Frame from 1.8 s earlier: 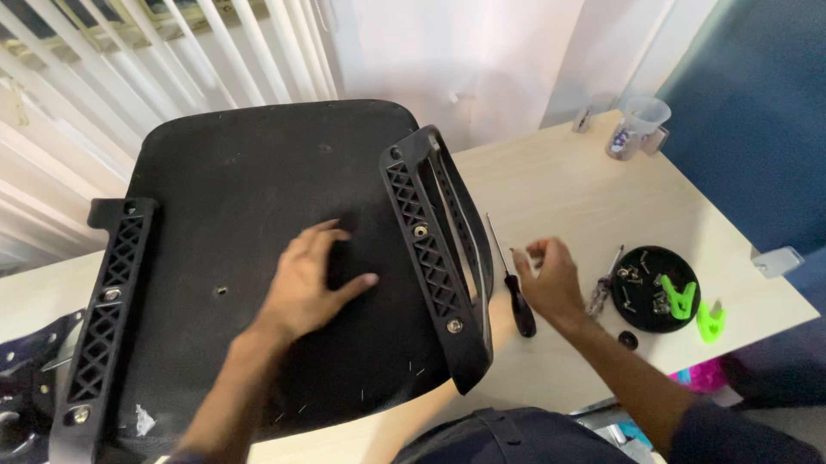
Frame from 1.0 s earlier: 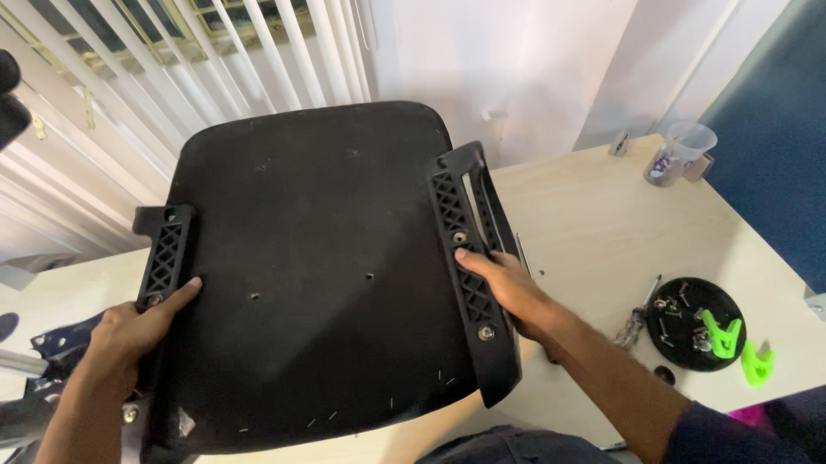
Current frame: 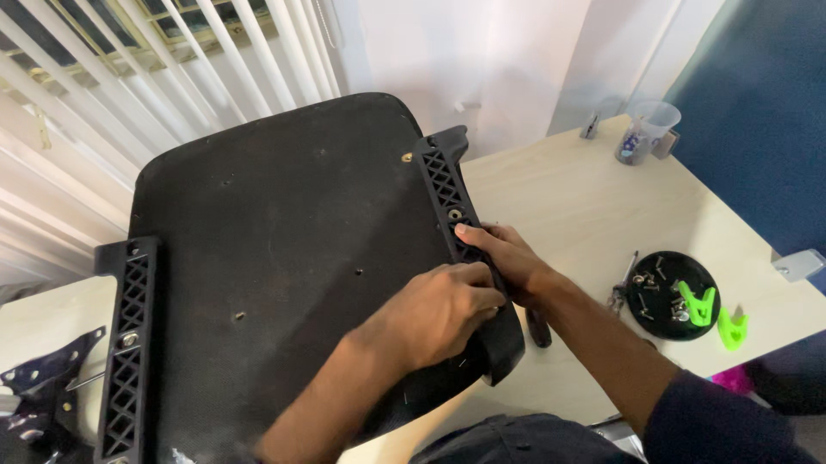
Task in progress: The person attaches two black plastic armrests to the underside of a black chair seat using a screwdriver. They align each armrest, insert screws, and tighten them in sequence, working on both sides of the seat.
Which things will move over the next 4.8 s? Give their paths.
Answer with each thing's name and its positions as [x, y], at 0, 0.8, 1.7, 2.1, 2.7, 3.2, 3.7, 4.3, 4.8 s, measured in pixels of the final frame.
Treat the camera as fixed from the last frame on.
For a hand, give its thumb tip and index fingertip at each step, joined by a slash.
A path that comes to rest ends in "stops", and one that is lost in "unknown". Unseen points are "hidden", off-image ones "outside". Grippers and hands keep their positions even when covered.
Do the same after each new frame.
black chair seat: [294, 277] [297, 267] [304, 268] [300, 274] [304, 279] [314, 272] [308, 279] [302, 273] [307, 272]
left hand: [492, 318]/[503, 301] [511, 318]/[502, 293] [482, 321]/[497, 309] [489, 326]/[509, 318] [494, 328]/[510, 319] [484, 322]/[493, 307] [491, 322]/[499, 305] [509, 330]/[511, 305] [500, 318]/[501, 301]

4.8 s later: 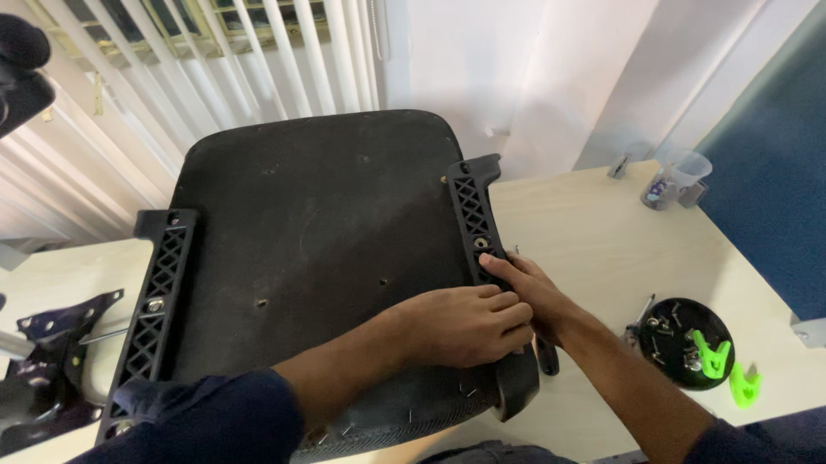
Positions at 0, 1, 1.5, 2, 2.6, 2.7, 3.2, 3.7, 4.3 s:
left hand: [510, 346]/[512, 329] [515, 350]/[501, 335] [501, 363]/[512, 344] [510, 355]/[515, 337] [523, 343]/[510, 323] [515, 350]/[514, 328] [514, 353]/[513, 339] [500, 342]/[511, 350] [516, 359]/[500, 330]

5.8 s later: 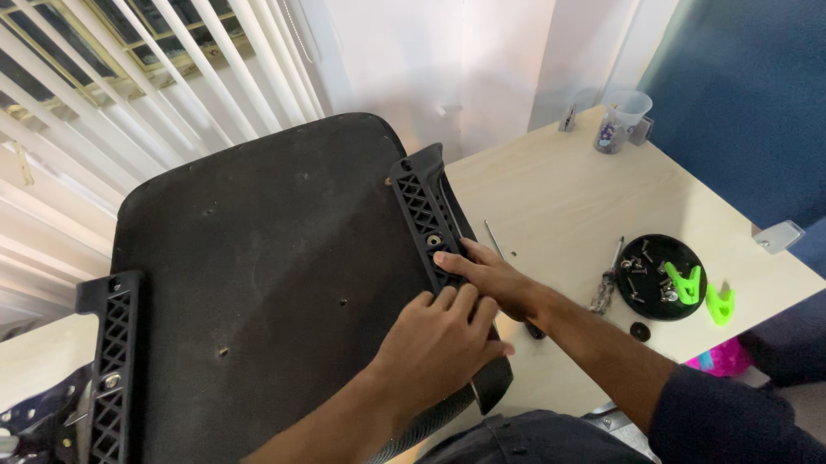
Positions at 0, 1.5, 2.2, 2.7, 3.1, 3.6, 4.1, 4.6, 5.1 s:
black chair seat: [277, 294] [301, 302] [332, 309] [329, 306] [323, 310] [305, 301] stops
black plastic armrest: [449, 268] [469, 271] [499, 264] [508, 258] [505, 260] [481, 255] stops
black plastic armrest: [110, 380] [146, 377] [193, 369] [197, 365] [191, 351] [183, 339] stops
black-handled screwdriver: [519, 299] [519, 299] [519, 299] [519, 299] [519, 299] [519, 299] [519, 299] [519, 299] [537, 274]
metal screw: hidden [136, 342] [192, 330] [197, 339] [211, 328] [485, 281] hidden hidden hidden
left hand: [504, 348]/[479, 318] [102, 335]/[112, 358] [167, 317]/[181, 343] [169, 328]/[191, 358] [189, 319]/[182, 335] [476, 269]/[481, 291] [403, 304]/[383, 279] [385, 317]/[368, 298] [383, 323]/[366, 302]
right hand: [439, 258]/[435, 259] [455, 272]/[451, 274] [461, 295]/[476, 289] [463, 288]/[482, 296] [462, 275]/[481, 257] [479, 289]/[464, 268] [632, 289]/[644, 289] [637, 267]/[641, 261] [563, 318]/[575, 323]

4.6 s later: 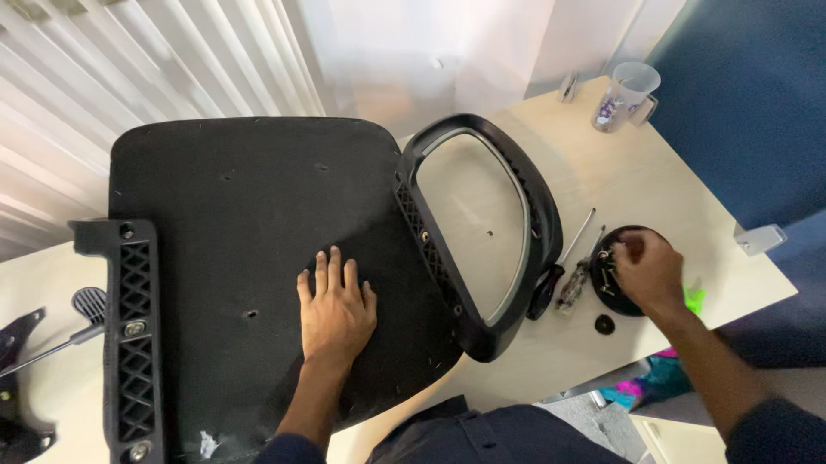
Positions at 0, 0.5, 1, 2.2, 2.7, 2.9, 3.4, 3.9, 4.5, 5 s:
black chair seat: [277, 277] [277, 277] [277, 277] [379, 277] [378, 298] [390, 300] [387, 297] [407, 293] stops
black plastic armrest: [129, 345] [129, 345] [129, 345] [207, 355] [174, 404] [195, 393] [202, 409] [229, 403] [237, 391] [232, 388]
black-handled screwdriver: [559, 264] [561, 267] [564, 265] [429, 260] [328, 262] [319, 274] [314, 288] [328, 275] [326, 280] [324, 271]
left hand: [363, 283]/[346, 262] [361, 289]/[343, 266] [357, 292]/[339, 270] [290, 271]/[232, 252] [298, 293]/[271, 275] [299, 299]/[278, 293] [296, 302]/[264, 291] [306, 304]/[288, 301] stops
right hand: [617, 246]/[620, 240] [539, 291]/[549, 295] [535, 287]/[569, 272] [473, 238]/[476, 211] [402, 191]/[417, 170] [383, 204]/[398, 182] [361, 223]/[378, 198] [351, 222]/[367, 196] [342, 229]/[360, 200] [348, 220]/[366, 192]

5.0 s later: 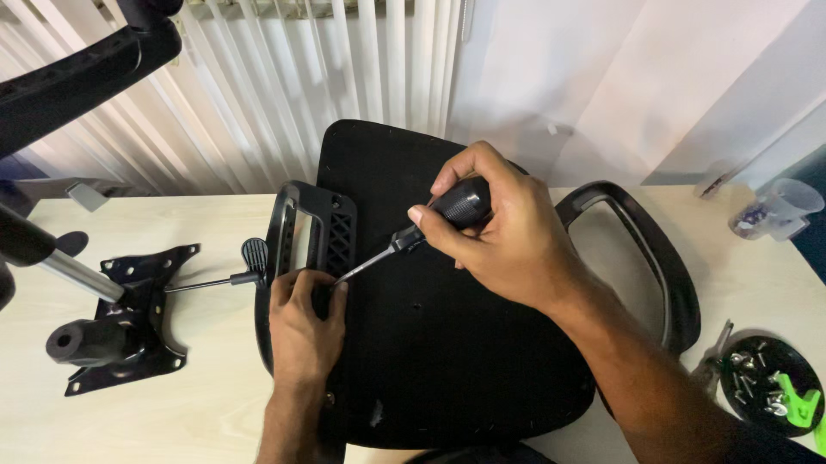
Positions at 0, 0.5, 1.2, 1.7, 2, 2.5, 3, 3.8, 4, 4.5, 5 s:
black chair seat: [449, 294] [449, 290] [448, 279] [441, 285] [435, 295] [433, 294] [429, 294] [422, 291] [427, 291] [436, 297] [438, 292]
black plastic armrest: [305, 313] [307, 313] [311, 304] [297, 308] [290, 314] [285, 317] [279, 320] [283, 316] [283, 311] [281, 325] [284, 319]
black-handled screwdriver: [410, 237] [413, 246] [425, 235] [383, 235] [374, 244] [376, 240] [361, 245] [356, 237] [339, 243] [345, 245] [355, 232]
left hand: [342, 287]/[329, 283] [343, 286]/[331, 280] [348, 280]/[338, 274] [329, 280]/[320, 273] [320, 288]/[309, 288] [314, 287]/[301, 286] [309, 294]/[296, 297] [314, 288]/[303, 284] [312, 284]/[302, 281] [308, 304]/[296, 299] [308, 304]/[301, 301]
right hand: [419, 216]/[443, 196] [423, 228]/[444, 208] [439, 219]/[451, 200] [381, 211]/[401, 216] [375, 214]/[385, 219] [386, 218]/[385, 217] [368, 231]/[362, 212] [398, 104]/[405, 185] [382, 120]/[382, 200] [373, 145]/[363, 209] [413, 145]/[386, 191]

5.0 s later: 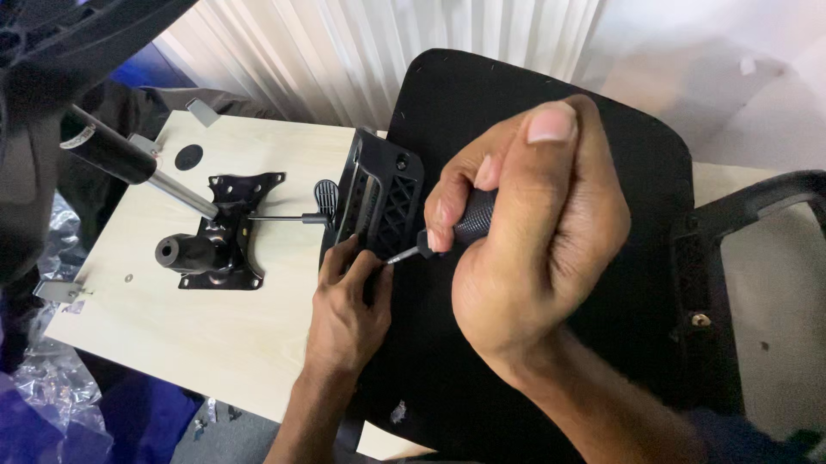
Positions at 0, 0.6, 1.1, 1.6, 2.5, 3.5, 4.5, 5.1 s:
black chair seat: [529, 277] [522, 271] [518, 283] [516, 288] [511, 290] [515, 275] stops
black-handled screwdriver: [441, 236] [391, 248] [415, 217] [405, 192] [391, 222] [418, 187] [414, 212] [424, 211]
left hand: [387, 269]/[381, 264] [389, 261]/[380, 245] [399, 264]/[378, 241] [388, 251]/[377, 240] [391, 254]/[379, 245] [389, 251]/[378, 231] [392, 242]/[380, 232] [392, 242]/[380, 230]
right hand: [546, 125]/[492, 182] [434, 143]/[408, 212] [472, 82]/[453, 146] [430, 41]/[403, 72] [355, 87]/[434, 172] outside/[463, 101] [466, 57]/[452, 104] [474, 64]/[481, 128]

